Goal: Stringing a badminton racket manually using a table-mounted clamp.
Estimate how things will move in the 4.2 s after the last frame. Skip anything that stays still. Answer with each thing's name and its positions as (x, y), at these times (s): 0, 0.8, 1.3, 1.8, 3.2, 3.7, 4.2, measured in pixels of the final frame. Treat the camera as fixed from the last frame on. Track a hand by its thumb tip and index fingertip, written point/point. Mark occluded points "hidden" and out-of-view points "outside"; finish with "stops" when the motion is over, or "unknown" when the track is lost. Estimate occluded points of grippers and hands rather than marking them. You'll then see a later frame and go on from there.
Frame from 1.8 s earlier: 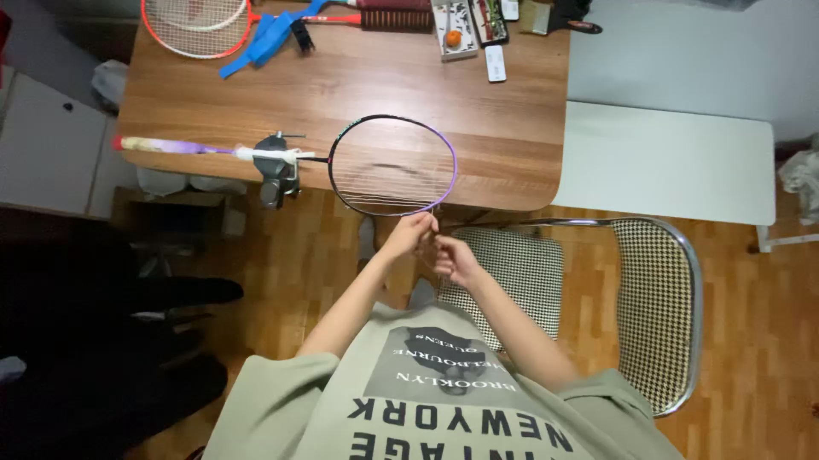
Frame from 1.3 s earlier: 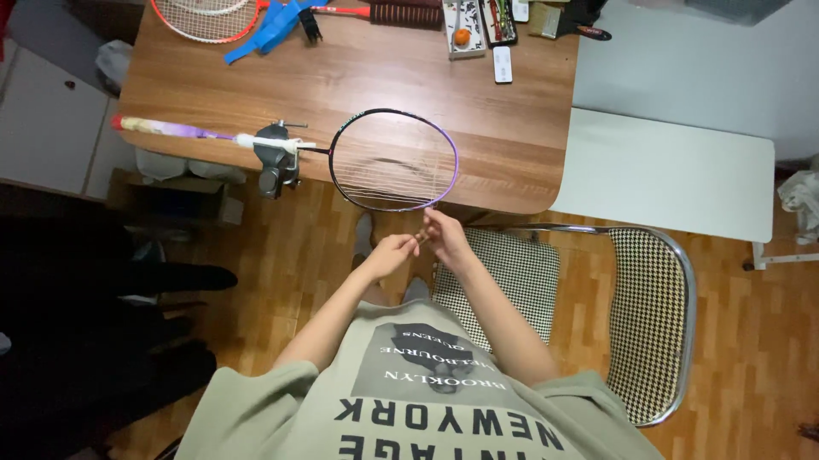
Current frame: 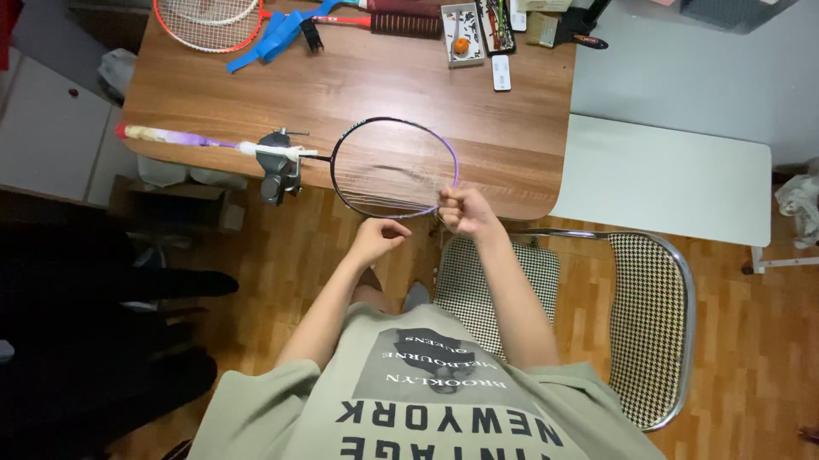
thin pale racket string: (433, 225) (442, 249) (430, 231) (436, 215) (433, 236) (435, 227) (429, 236)
left hand: (402, 237)/(407, 233) (432, 229)/(434, 217) (423, 234)/(427, 236) (400, 232)/(401, 224) (396, 215)/(405, 213) stops
right hand: (444, 191)/(448, 196) (446, 279)/(451, 291) (438, 223)/(428, 229) (445, 205)/(443, 208) (442, 250)/(454, 252) (434, 218)/(450, 205) (435, 229)/(436, 233)

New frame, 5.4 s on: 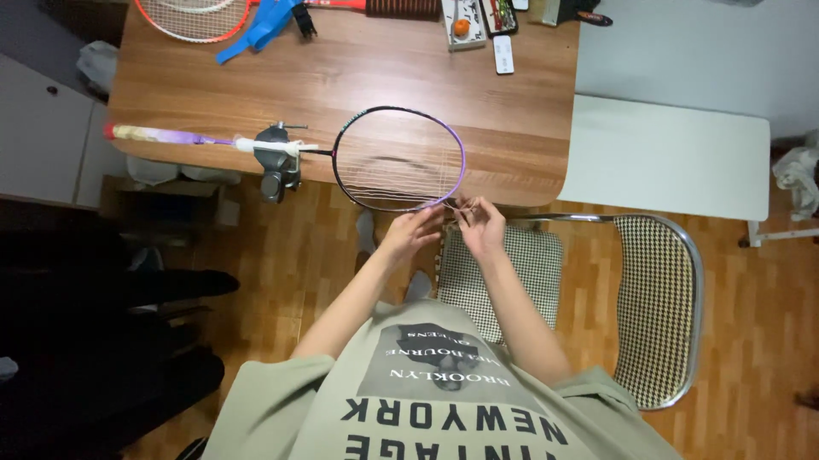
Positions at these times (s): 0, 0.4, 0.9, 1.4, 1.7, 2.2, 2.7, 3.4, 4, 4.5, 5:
thin pale racket string: (452, 215) (453, 229) (432, 234) (435, 227) (438, 227) (435, 230) (437, 250) (437, 218) (436, 153) (433, 126) (441, 121)
left hand: (425, 211)/(437, 206) (442, 207)/(447, 210) (430, 232)/(427, 237) (439, 244)/(443, 238) (429, 248)/(434, 258) (422, 245)/(431, 253) (432, 221)/(442, 217) (406, 230)/(416, 236) (391, 149)/(393, 160) (421, 118)/(431, 115) (443, 123)/(437, 126)
right hand: (482, 198)/(476, 205) (461, 239)/(460, 236) (443, 208)/(433, 211) (436, 211)/(430, 218) (456, 194)/(443, 194) (450, 202)/(453, 216) (431, 300)/(444, 299) (455, 210)/(462, 193) (441, 139)/(443, 136) (442, 132)/(445, 128) (442, 117)/(446, 110)

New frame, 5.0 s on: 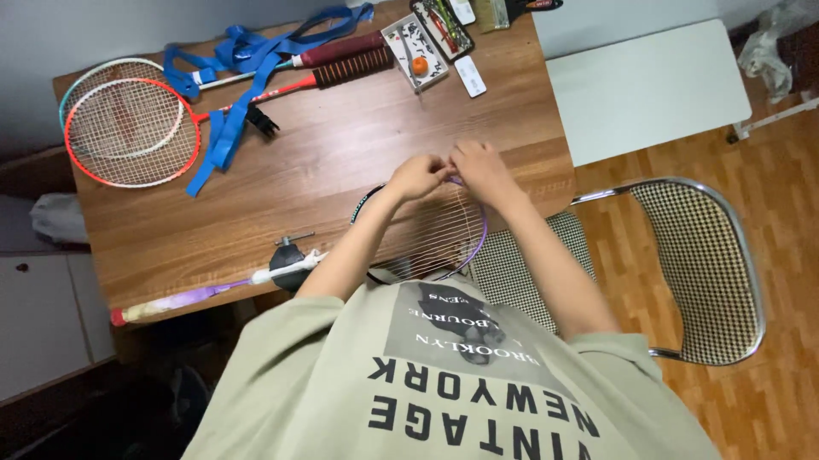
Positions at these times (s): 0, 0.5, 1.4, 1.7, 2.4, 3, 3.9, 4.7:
thin pale racket string: (450, 172) (445, 180) (449, 148) (479, 139) (450, 131) (483, 134) (461, 111) (459, 113)
left hand: (451, 172)/(445, 174) (438, 173)/(443, 162) (440, 131)/(439, 127) (475, 159)/(472, 139) (444, 94)/(448, 97) (468, 135)/(474, 129) (374, 61)/(379, 60) (414, 132)/(420, 139)
right hand: (453, 171)/(455, 163) (450, 184)/(452, 181) (459, 162)/(462, 164) (502, 94)/(502, 103) (454, 142)/(445, 153) (531, 85)/(527, 97) (501, 79)/(507, 66) (501, 94)/(509, 82)

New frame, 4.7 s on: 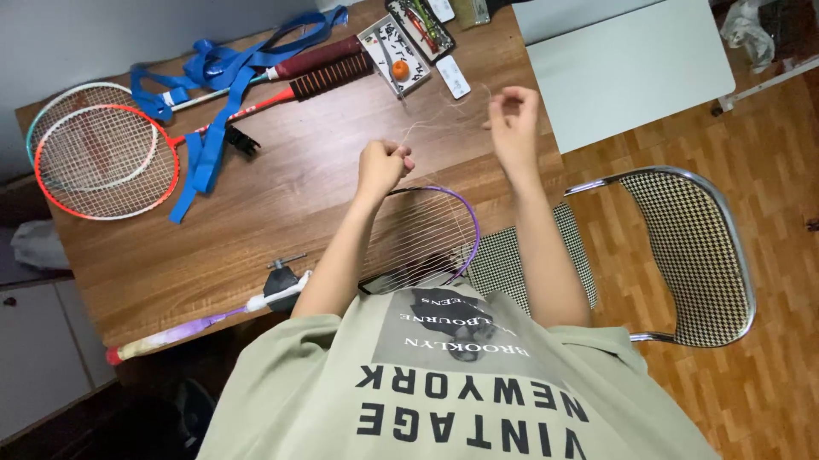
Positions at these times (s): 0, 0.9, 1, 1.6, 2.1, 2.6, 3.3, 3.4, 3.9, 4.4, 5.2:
thin pale racket string: (448, 125) (496, 138) (500, 141) (447, 144) (476, 125) (489, 135) (477, 148) (472, 136) (497, 166) (488, 159) (481, 172)
left hand: (403, 147)/(409, 153) (455, 163)/(463, 161) (451, 173)/(458, 178) (394, 126)/(406, 128) (426, 151)/(433, 139) (440, 164)/(436, 141) (358, 113)/(385, 106) (448, 166)/(462, 151) (418, 148)/(420, 151) (387, 103)/(392, 106) (406, 128)/(407, 124)
right hand: (490, 105)/(497, 91) (590, 30)/(574, 34) (612, 25)/(585, 41) (462, 152)/(469, 150) (505, 91)/(512, 81) (586, 18)/(568, 43) (482, 81)/(473, 91) (501, 49)/(492, 65) (434, 161)/(427, 180) (442, 161)/(439, 177) (546, 80)/(518, 75)

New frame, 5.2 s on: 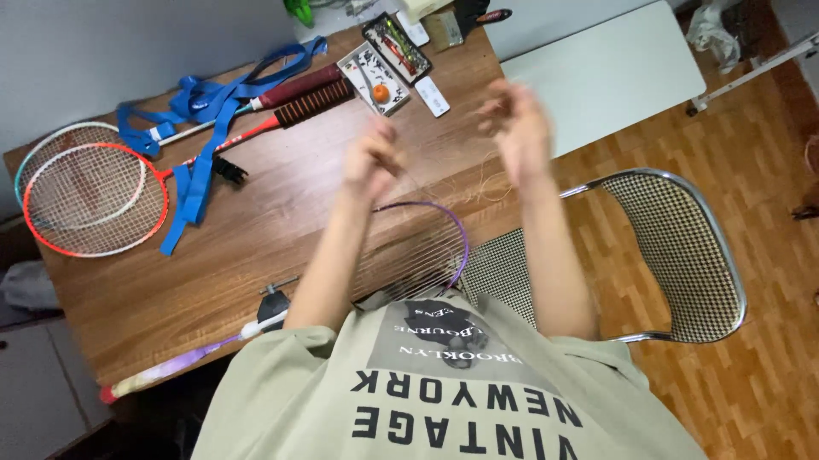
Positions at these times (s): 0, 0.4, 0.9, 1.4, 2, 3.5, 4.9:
thin pale racket string: (467, 181) (475, 177) (475, 174) (484, 154) (472, 149) (486, 173) (471, 171)
left hand: (391, 143)/(391, 138) (382, 136)/(387, 135) (379, 128)/(394, 135) (460, 193)/(441, 151) (436, 163)/(444, 157) (353, 93)/(355, 111) (346, 245)/(345, 246)
right hand: (524, 89)/(496, 86) (446, 159)/(436, 172) (431, 174)/(425, 176) (472, 142)/(471, 142) (476, 125)/(481, 122) (436, 188)/(429, 191) (446, 205)/(446, 202)

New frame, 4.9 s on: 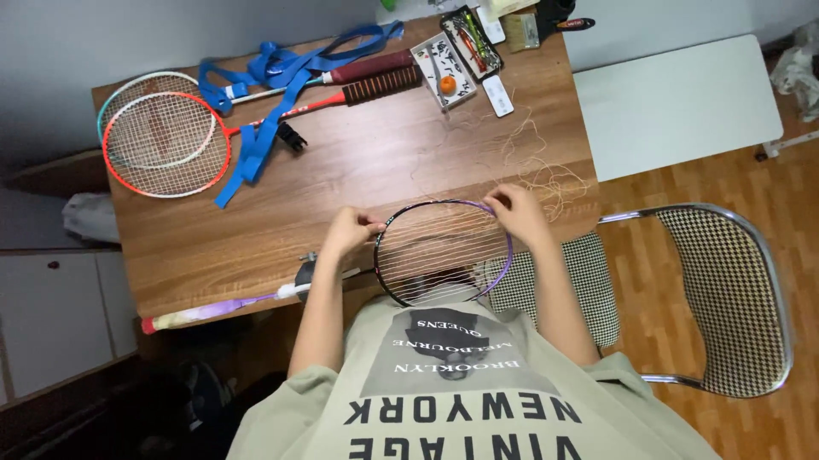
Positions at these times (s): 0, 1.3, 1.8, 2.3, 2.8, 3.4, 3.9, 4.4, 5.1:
thin pale racket string: (518, 172) (479, 187) (450, 210) (437, 235) (278, 347) (442, 217) (476, 192) (488, 184) (486, 181)
left hand: (382, 226)/(379, 227) (315, 245)/(343, 242) (187, 315)/(192, 311) (371, 322)/(379, 312) outside (337, 283)/(335, 283) (327, 265)/(322, 261) (337, 241)/(348, 249) (332, 259)/(326, 256)
right hand: (488, 201)/(488, 198) (318, 267)/(306, 267) (359, 221)/(336, 230) (365, 406)/(361, 412) (352, 253)/(347, 259) (380, 330)/(369, 327) (466, 201)/(463, 206) (506, 178)/(506, 187) (511, 182)/(511, 189)

